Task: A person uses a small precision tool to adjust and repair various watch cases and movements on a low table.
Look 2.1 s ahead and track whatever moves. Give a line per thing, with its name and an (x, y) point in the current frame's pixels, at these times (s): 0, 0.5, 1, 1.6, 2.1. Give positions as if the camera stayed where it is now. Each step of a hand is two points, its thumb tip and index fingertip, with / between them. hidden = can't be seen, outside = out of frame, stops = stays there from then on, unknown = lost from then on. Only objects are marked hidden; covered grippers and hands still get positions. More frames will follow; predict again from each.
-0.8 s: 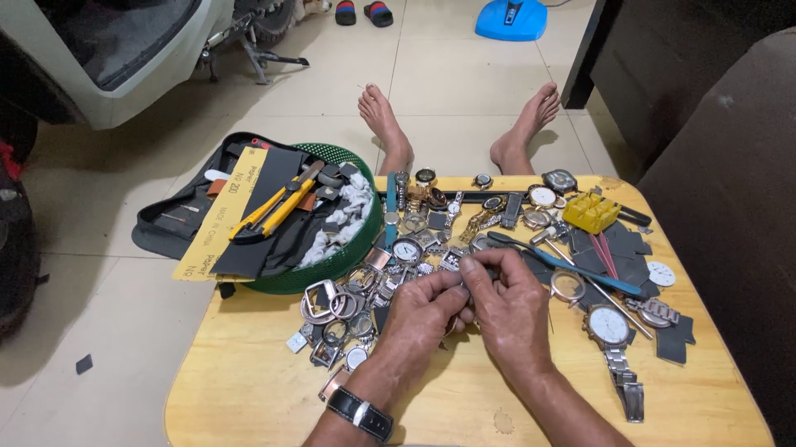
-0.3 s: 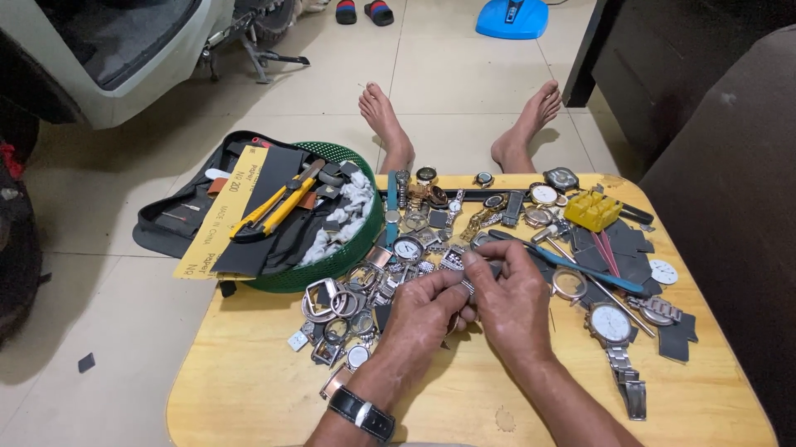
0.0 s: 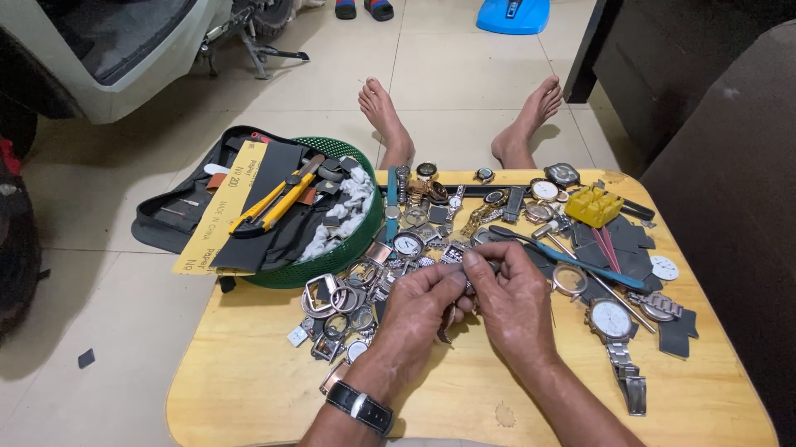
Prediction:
right hand: (467, 262)/(469, 255) (480, 257)/(487, 247) (469, 267)/(477, 245) (471, 268)/(481, 246) (480, 257)/(489, 243)

